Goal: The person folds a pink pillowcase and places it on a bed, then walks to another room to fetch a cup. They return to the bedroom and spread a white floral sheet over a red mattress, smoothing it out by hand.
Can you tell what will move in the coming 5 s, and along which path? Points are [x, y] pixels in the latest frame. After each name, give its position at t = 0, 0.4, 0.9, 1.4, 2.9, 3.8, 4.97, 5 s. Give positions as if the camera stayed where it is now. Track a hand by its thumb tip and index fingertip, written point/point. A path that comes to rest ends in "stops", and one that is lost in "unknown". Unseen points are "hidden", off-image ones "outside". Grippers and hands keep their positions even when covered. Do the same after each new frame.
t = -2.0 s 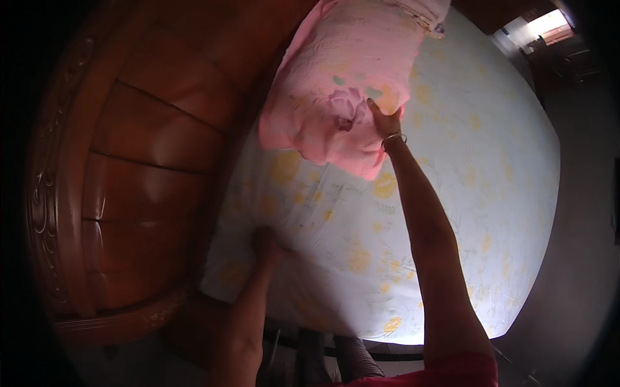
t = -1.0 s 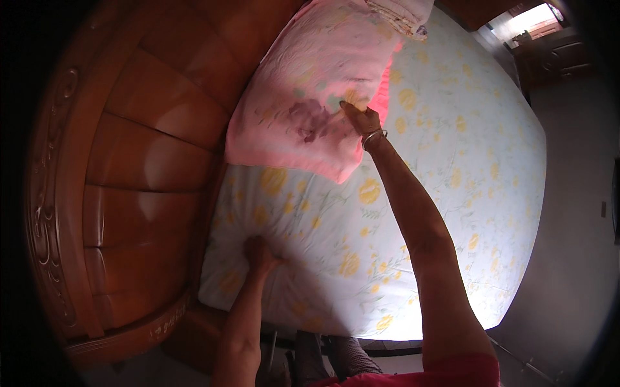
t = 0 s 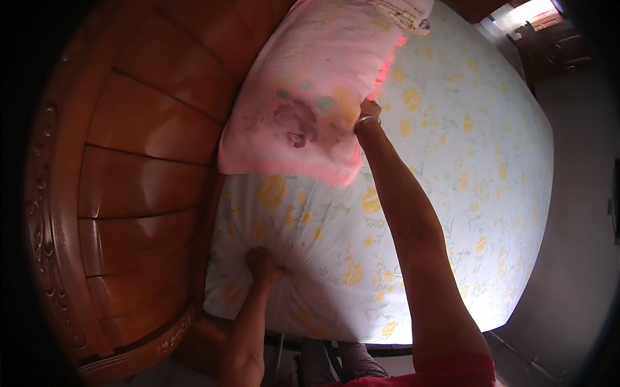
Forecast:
pink pillow with floral towel cover: [312, 89] [294, 121] [306, 210] [310, 222] [321, 235] [341, 274] [327, 226] [327, 226]
left hand: [289, 272]/[265, 251] [285, 274]/[264, 251] [273, 289]/[252, 270] [261, 311]/[259, 298] [261, 325]/[243, 297] [263, 319]/[242, 280] [298, 313]/[297, 304] [297, 313]/[295, 304]
right hand: [355, 89]/[352, 91] [369, 113]/[358, 102] [365, 267]/[371, 258] [339, 235]/[349, 232] [344, 275]/[333, 269] [381, 222]/[376, 221] [376, 135]/[383, 145] [372, 133]/[382, 143]

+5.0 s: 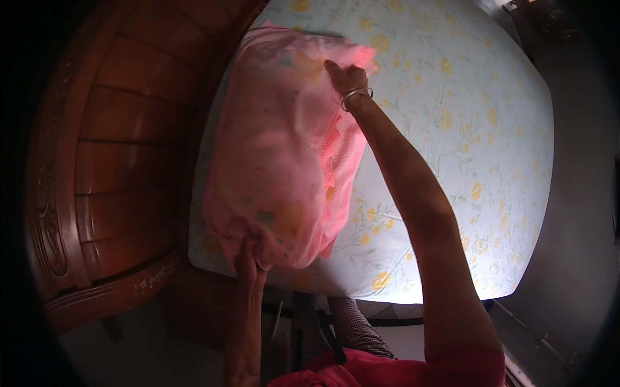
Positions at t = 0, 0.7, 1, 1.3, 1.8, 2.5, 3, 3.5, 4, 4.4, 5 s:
pink pillow with floral towel cover: [283, 143] [291, 144] [298, 141] [287, 143] [276, 141] [257, 156] [243, 160] [254, 159] [261, 142] stops
left hand: [255, 235]/[254, 226] [280, 235]/[280, 229] [275, 240]/[276, 235] [269, 231]/[272, 223] [268, 222]/[257, 205] [220, 241]/[220, 240] [197, 237]/[202, 233] [210, 254]/[208, 243] [259, 165]/[236, 135] [263, 135]/[244, 108] [257, 140]/[241, 113]
right hand: [325, 62]/[341, 75] [361, 67]/[360, 70] [384, 70]/[391, 76] [366, 67]/[344, 74] [332, 69]/[327, 72] [319, 83]/[331, 89] [281, 58]/[284, 54] [327, 68]/[341, 48] [259, 73]/[267, 54] [263, 95]/[269, 71] [290, 207]/[297, 192]

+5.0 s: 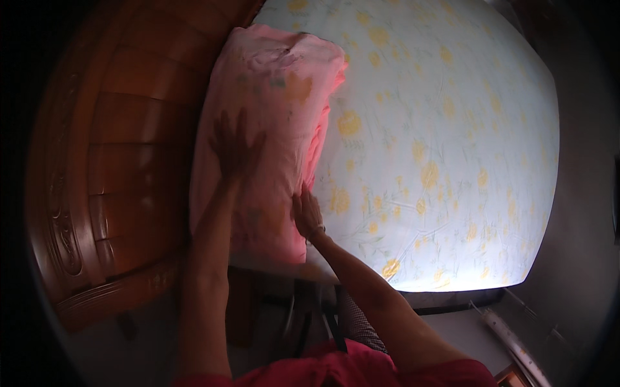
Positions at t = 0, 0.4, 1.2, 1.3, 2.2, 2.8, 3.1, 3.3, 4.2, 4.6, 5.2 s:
left hand: [261, 135]/[243, 111] [268, 167]/[257, 140] [262, 172]/[249, 147] [271, 186]/[261, 161] [381, 298]/[374, 292] [473, 299]/[469, 295] [487, 283]/[484, 279] [498, 281]/[495, 278] [517, 285]/[514, 281] [548, 247]/[545, 246] [566, 203]/[563, 201]
right hand: [296, 198]/[303, 184] [309, 202]/[308, 201] [354, 276]/[352, 273] [373, 296]/[373, 293] [409, 352]/[408, 348] [458, 342]/[458, 340] [479, 340]/[479, 339] [486, 331]/[485, 328] [537, 283]/[538, 279] [543, 272]/[543, 268] [566, 210]/[566, 207]

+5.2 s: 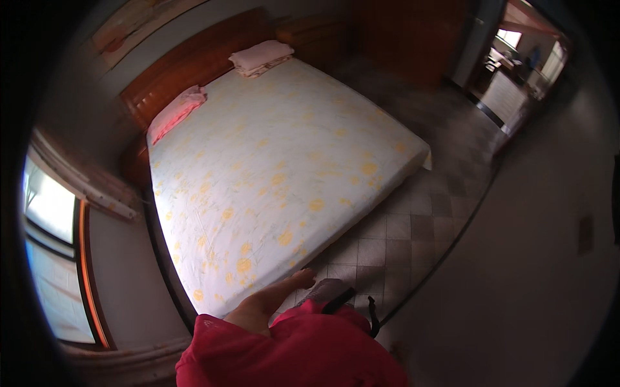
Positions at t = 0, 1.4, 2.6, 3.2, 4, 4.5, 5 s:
left hand: [313, 283]/[313, 280] [435, 169]/[431, 170] [459, 96]/[457, 98] [470, 76]/[468, 78] [484, 76]/[483, 77] [503, 73]/[502, 73] [507, 75]/[506, 75]
right hand: [390, 353]/[393, 348] [494, 171]/[494, 169] [501, 116]/[502, 118] [502, 127]/[503, 130] [514, 96]/[513, 96] [520, 100]/[520, 102] [533, 100]/[532, 101]

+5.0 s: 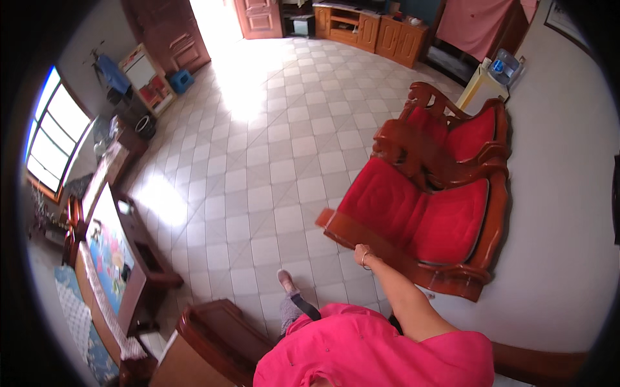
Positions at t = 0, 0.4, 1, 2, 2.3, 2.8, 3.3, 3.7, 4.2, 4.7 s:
stack of white paper cups: [486, 64] [486, 64] [486, 64] [486, 64] [486, 64] [486, 64] [490, 74] [463, 49] [431, 21] [404, 11]
left hand: [266, 353]/[268, 355] [213, 260]/[213, 262] [250, 135]/[249, 138] [356, 49]/[356, 50] [361, 50]/[360, 50] [402, 40]/[403, 41] [428, 44]/[430, 45] [455, 37]/[457, 37] [434, 23]/[432, 21] [407, 14]/[403, 12]
right hand: [360, 254]/[360, 255] [353, 241]/[354, 245] [356, 149]/[357, 151] [404, 99]/[404, 101] [439, 65]/[440, 66] [476, 61]/[481, 63] [484, 61]/[490, 65] [458, 42]/[463, 45] [431, 24]/[434, 23] [436, 40]/[439, 39]

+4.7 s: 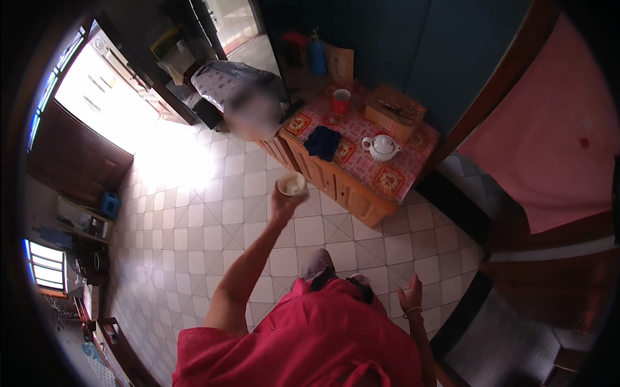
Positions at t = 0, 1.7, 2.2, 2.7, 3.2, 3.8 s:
left hand: [305, 194]/[292, 180] [364, 198]/[355, 188] [480, 237]/[478, 235] [525, 300]/[524, 299] [532, 320]/[532, 318] [538, 362]/[537, 360]
right hand: [399, 288]/[416, 274] [418, 339]/[421, 343] [461, 341]/[457, 346] [445, 354]/[437, 356] [495, 384]/[494, 384] outside

